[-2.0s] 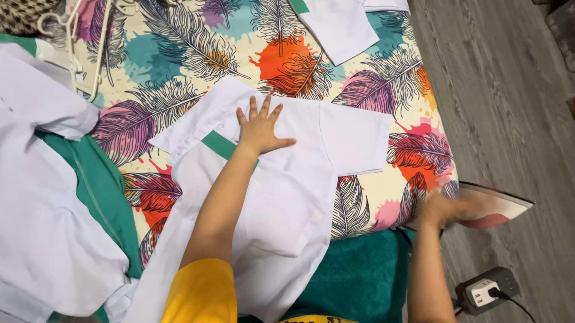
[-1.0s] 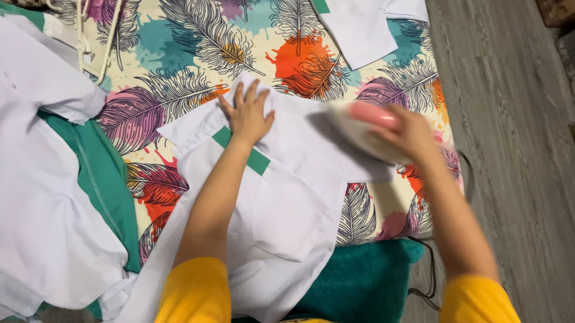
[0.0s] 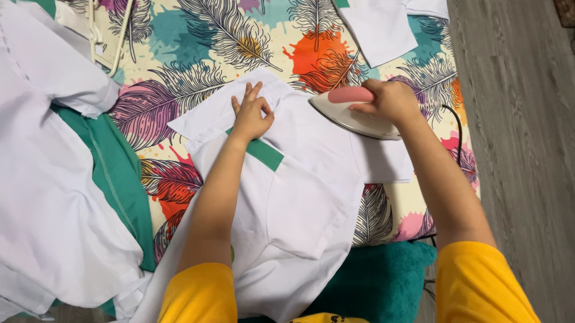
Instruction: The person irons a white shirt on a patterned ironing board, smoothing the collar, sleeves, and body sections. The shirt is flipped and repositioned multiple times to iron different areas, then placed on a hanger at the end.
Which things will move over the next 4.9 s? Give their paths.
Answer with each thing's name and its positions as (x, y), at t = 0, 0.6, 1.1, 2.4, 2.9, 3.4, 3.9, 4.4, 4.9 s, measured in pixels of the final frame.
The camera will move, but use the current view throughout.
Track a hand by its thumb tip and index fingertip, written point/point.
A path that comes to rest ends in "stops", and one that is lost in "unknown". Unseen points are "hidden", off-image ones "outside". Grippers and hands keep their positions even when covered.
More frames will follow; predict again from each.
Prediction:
pink and white iron: (356, 111) (343, 125) (346, 157) (377, 149) (379, 142) (413, 165) (399, 166) (368, 159) (332, 133)
left hand: (271, 116)/(266, 115) (273, 114)/(264, 117) (273, 120)/(264, 119) (337, 135)/(332, 112) (339, 140)/(328, 113) (339, 140)/(328, 113) (307, 136)/(294, 108) (264, 124)/(240, 106) (251, 117)/(242, 115)
right hand: (352, 108)/(364, 88) (341, 132)/(353, 111) (343, 162)/(354, 141) (379, 136)/(395, 116) (379, 132)/(389, 112) (418, 146)/(432, 126) (401, 158)/(410, 136) (365, 146)/(370, 122) (323, 132)/(317, 106)

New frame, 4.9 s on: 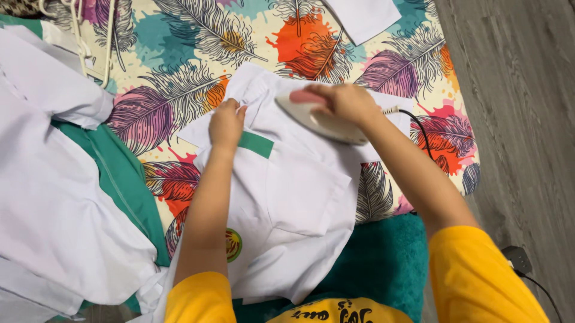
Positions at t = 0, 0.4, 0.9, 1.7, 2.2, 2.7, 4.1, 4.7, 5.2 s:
pink and white iron: (323, 113) (311, 126) (316, 121) (397, 126) (463, 135) (568, 174) (513, 161) stops
white shirt with green trim and badge: (277, 179) (273, 178) (271, 174) (281, 164) (281, 164) (281, 164) (367, 185) (352, 193) (318, 110)
left hand: (245, 107)/(236, 107) (242, 107)/(231, 106) (236, 101)/(225, 95) (346, 115)/(339, 94) (348, 122)/(338, 96) (380, 122)/(379, 94) (498, 137)/(498, 130) (349, 159)/(328, 109) outside
right hand: (314, 113)/(306, 87) (308, 129)/(294, 110) (310, 125)/(297, 105) (399, 111)/(415, 89) (469, 123)/(494, 121) (562, 184)/(571, 192) (469, 190)/(502, 189) (428, 185)/(427, 161) outside

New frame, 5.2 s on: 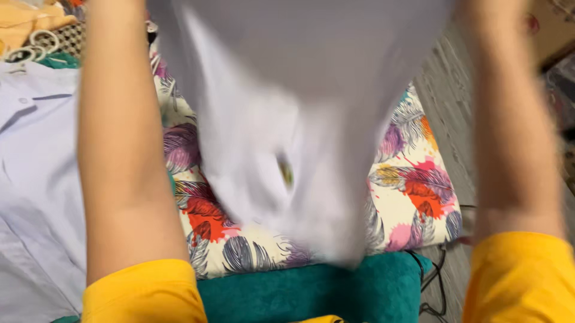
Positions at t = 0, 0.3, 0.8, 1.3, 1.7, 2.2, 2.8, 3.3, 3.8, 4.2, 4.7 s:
white shirt with green trim and badge: (292, 117) (260, 30) (274, 123) (283, 146) (283, 150) (286, 157) (282, 171) (279, 156) (270, 147) (271, 150) (270, 155)
left hand: (137, 2)/(134, 13) (102, 45)/(100, 62) (213, 210)/(209, 203) (229, 253)/(223, 251) (223, 177)/(207, 154) (201, 229)/(202, 221) (193, 155)/(166, 146) (186, 142)/(186, 135) (219, 116)/(199, 108) (225, 119)/(205, 107) (221, 225)/(212, 194)
right hand: (426, 48)/(429, 25) (484, 29)/(480, 13) (377, 177)/(369, 170) (400, 208)/(388, 195) (380, 171)/(404, 151) (409, 219)/(399, 211) (362, 146)/(375, 148) (369, 127)/(383, 117) (338, 70)/(344, 69) (345, 80)/(355, 72) (363, 135)/(368, 129)

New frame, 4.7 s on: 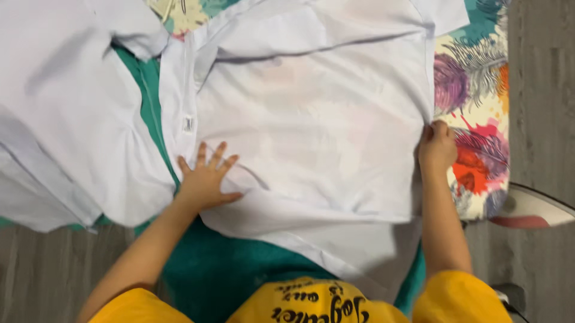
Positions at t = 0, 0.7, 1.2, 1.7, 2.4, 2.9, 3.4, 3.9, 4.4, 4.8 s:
pink and white iron: (530, 207) (530, 207) (530, 207) (530, 207) (530, 207) (540, 208) (379, 115) (290, 64) (260, 86) (265, 91)
white shirt with green trim and badge: (310, 126) (320, 147) (311, 138) (308, 124) (314, 127) (309, 140) (320, 143) (322, 136) stops
left hand: (238, 194)/(235, 156) (232, 227)/(227, 218) (261, 83)/(255, 70) (258, 33)/(250, 27) (219, 94)/(197, 75) (197, 96)/(176, 92) (217, 65)/(202, 69) (214, 61)/(210, 63) (206, 60)/(206, 56) (204, 58)/(200, 57)
right hand: (428, 127)/(438, 121) (438, 170)/(455, 162) (331, 99)/(333, 81) (346, 71)/(359, 44) (493, 218)/(542, 241) (532, 209)/(558, 210) (390, 128)/(400, 101) (272, 54)/(285, 34) (247, 87)/(259, 66) (251, 90)/(257, 70)

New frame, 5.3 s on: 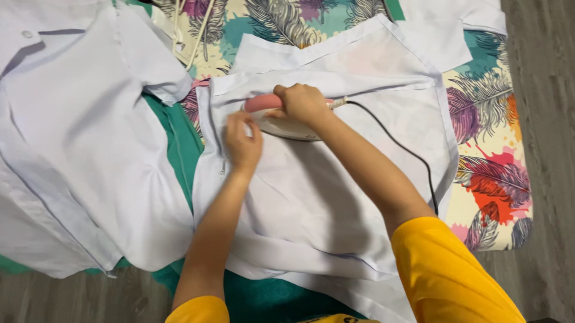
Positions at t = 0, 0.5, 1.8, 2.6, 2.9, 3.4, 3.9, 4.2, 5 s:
pink and white iron: (282, 117) (390, 102) (439, 118) (414, 122) (332, 142) (286, 173) (283, 167) (278, 148) (338, 162)
white shirt with green trim and badge: (323, 166) (323, 166) (323, 166) (323, 166) (333, 169) (338, 170) (339, 170) (335, 172) (328, 173)
left hand: (251, 121)/(246, 116) (284, 130)/(260, 108) (286, 133)/(258, 108) (250, 140)/(240, 124) (236, 147)/(200, 133) (235, 149)/(223, 136) (223, 141)/(212, 128) (220, 139)/(213, 125) (270, 140)/(274, 131)
right hand: (271, 116)/(284, 97) (384, 97)/(395, 86) (436, 118)/(457, 102) (406, 120)/(423, 105) (331, 145)/(345, 130) (285, 175)/(294, 157) (277, 171)/(284, 154) (270, 151)/(283, 137) (334, 167)/(343, 150)

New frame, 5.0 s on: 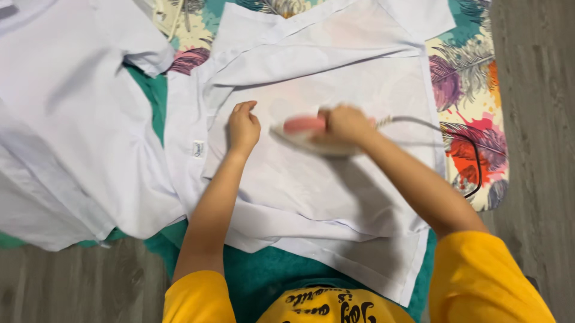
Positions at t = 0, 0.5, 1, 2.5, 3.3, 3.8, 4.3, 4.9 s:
pink and white iron: (318, 135) (360, 127) (395, 101) (272, 79) (288, 106) (405, 90) (308, 104) (264, 128)
white shirt with green trim and badge: (310, 153) (310, 153) (310, 153) (322, 136) (324, 143) (323, 142) stops
left hand: (250, 114)/(255, 105) (276, 122)/(264, 102) (275, 123)/(259, 104) (236, 54)/(233, 48) (240, 66)/(235, 62) (264, 108)/(263, 91) (214, 112)/(185, 96) (205, 128)/(173, 108)
right hand: (315, 141)/(324, 124) (351, 121)/(365, 101) (393, 88)/(405, 77) (257, 77)/(259, 53) (280, 108)/(282, 85) (397, 82)/(416, 69) (301, 100)/(314, 85) (251, 129)/(266, 111)

